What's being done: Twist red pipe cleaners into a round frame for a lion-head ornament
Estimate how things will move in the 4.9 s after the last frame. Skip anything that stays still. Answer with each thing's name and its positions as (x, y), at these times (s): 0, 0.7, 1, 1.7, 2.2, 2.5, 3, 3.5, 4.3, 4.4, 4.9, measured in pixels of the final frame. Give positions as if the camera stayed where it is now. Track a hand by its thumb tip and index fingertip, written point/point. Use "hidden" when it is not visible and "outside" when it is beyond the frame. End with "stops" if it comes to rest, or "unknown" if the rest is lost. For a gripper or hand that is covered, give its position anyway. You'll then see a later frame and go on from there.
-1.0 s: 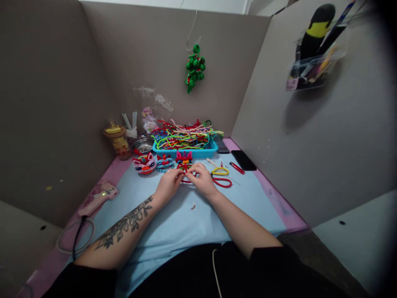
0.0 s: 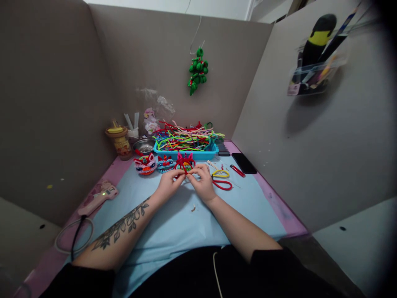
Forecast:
red pipe cleaner frame: (185, 171) (185, 171) (185, 170) (192, 161) (180, 162) (184, 165) stops
left hand: (185, 176)/(187, 176) (186, 176)/(188, 175) (185, 177)/(187, 176) (183, 172)/(177, 163) (179, 169)/(177, 169) (182, 173)/(180, 172) (183, 174)/(179, 173) (183, 173)/(181, 172) (179, 170)/(177, 173) stops

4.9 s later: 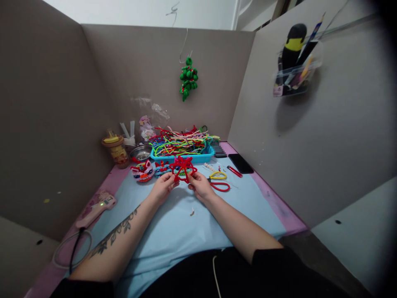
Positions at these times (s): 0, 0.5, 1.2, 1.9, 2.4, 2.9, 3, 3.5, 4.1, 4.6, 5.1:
red pipe cleaner frame: (183, 170) (179, 167) (182, 166) (177, 169) (177, 169) (179, 169) (179, 169) (179, 171) (178, 171) (182, 178) (184, 177)
left hand: (176, 177)/(175, 178) (173, 173)/(170, 174) (180, 177)/(175, 177) (184, 182)/(183, 180) (183, 182)/(182, 180) (183, 181)/(182, 182) (183, 181)/(183, 183) (185, 182)/(184, 185) (174, 179)/(172, 177) (170, 179)/(173, 177) (173, 179)/(174, 181)
right hand: (187, 176)/(189, 177) (187, 177)/(189, 180) (183, 181)/(183, 183) (187, 176)/(188, 180) (185, 176)/(187, 180) (185, 177)/(187, 181) (185, 177)/(187, 181) (187, 175)/(190, 179) (197, 169)/(197, 175) (188, 177)/(189, 177) (190, 176)/(190, 177)

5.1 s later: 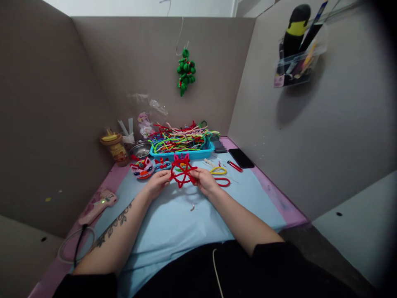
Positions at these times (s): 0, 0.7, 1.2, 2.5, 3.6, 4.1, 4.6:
red pipe cleaner frame: (184, 173) (181, 174) (182, 175) (182, 181) (172, 175) (184, 174) (181, 178)
right hand: (189, 172)/(189, 173) (193, 168)/(192, 170) (192, 172)/(192, 171) (189, 178)/(188, 177) (178, 169)/(176, 168) (187, 170)/(186, 169) (187, 177)/(182, 175)

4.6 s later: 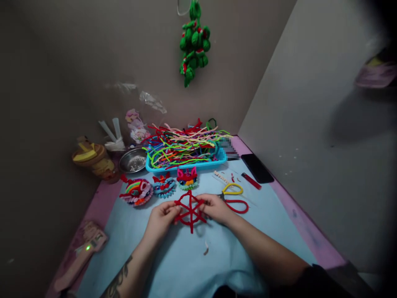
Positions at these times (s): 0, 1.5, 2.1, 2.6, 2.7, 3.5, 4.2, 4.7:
left hand: (182, 207)/(181, 207) (184, 230)/(174, 199) (188, 229)/(175, 199) (185, 228)/(175, 200) (185, 228)/(176, 200) (185, 228)/(177, 202) (184, 227)/(177, 203) (188, 226)/(177, 203)
right hand: (197, 207)/(190, 202) (201, 214)/(194, 195) (200, 215)/(192, 195) (201, 215)/(193, 193) (200, 215)/(193, 193) (199, 216)/(188, 197) (203, 216)/(194, 200) (197, 223)/(194, 198)

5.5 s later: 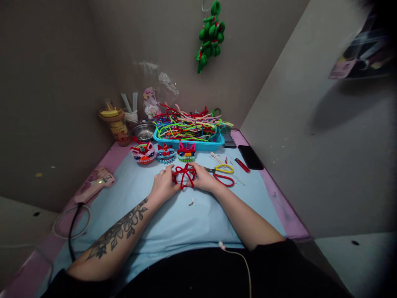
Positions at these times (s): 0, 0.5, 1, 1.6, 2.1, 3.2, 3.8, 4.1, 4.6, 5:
red pipe cleaner frame: (185, 175) (185, 175) (185, 175) (185, 175) (185, 174) (184, 175) (184, 176) (184, 176) (184, 168) (180, 168)
left hand: (180, 184)/(174, 166) (180, 184)/(175, 166) (180, 183)/(174, 166) (178, 183)/(174, 165) (181, 181)/(173, 165) (174, 180)/(171, 161) (175, 182)/(173, 163) (173, 179)/(170, 160) (175, 168)/(170, 158) (176, 166)/(178, 168)
right hand: (187, 185)/(188, 164) (190, 178)/(191, 160) (188, 183)/(187, 163) (193, 180)/(190, 160) (190, 179)/(191, 160) (194, 177)/(193, 158) (192, 179)/(191, 161) (195, 175)/(192, 161) (199, 166)/(193, 164) (203, 163)/(203, 157)

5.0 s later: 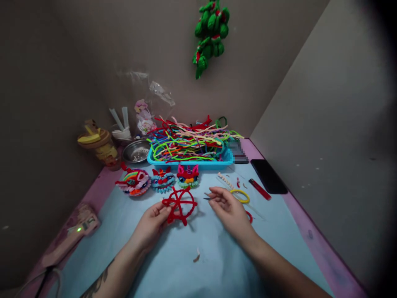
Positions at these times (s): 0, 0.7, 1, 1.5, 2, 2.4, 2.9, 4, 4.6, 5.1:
long smooth red pipe cleaner: hidden hidden hidden (184, 119) (203, 111) hidden hidden hidden hidden hidden
kinked red pipe cleaner: hidden hidden hidden hidden hidden hidden hidden (222, 99) (222, 97) (290, 60)
left hand: (174, 208)/(177, 205) (165, 206)/(162, 192) (164, 210)/(162, 195) (162, 209)/(162, 196) (162, 207)/(164, 199) (165, 206)/(167, 200) (167, 210)/(171, 203) (161, 216)/(164, 206) (200, 148)/(196, 128) (198, 112)/(196, 113)
right hand: (211, 201)/(209, 190) (208, 124)/(203, 126) (197, 128)/(194, 130) (196, 118)/(193, 119) (225, 110)/(222, 111) (194, 117)/(192, 114) (167, 132)/(166, 131) (218, 100)/(219, 100) (221, 98)/(222, 95) (282, 65)/(270, 74)

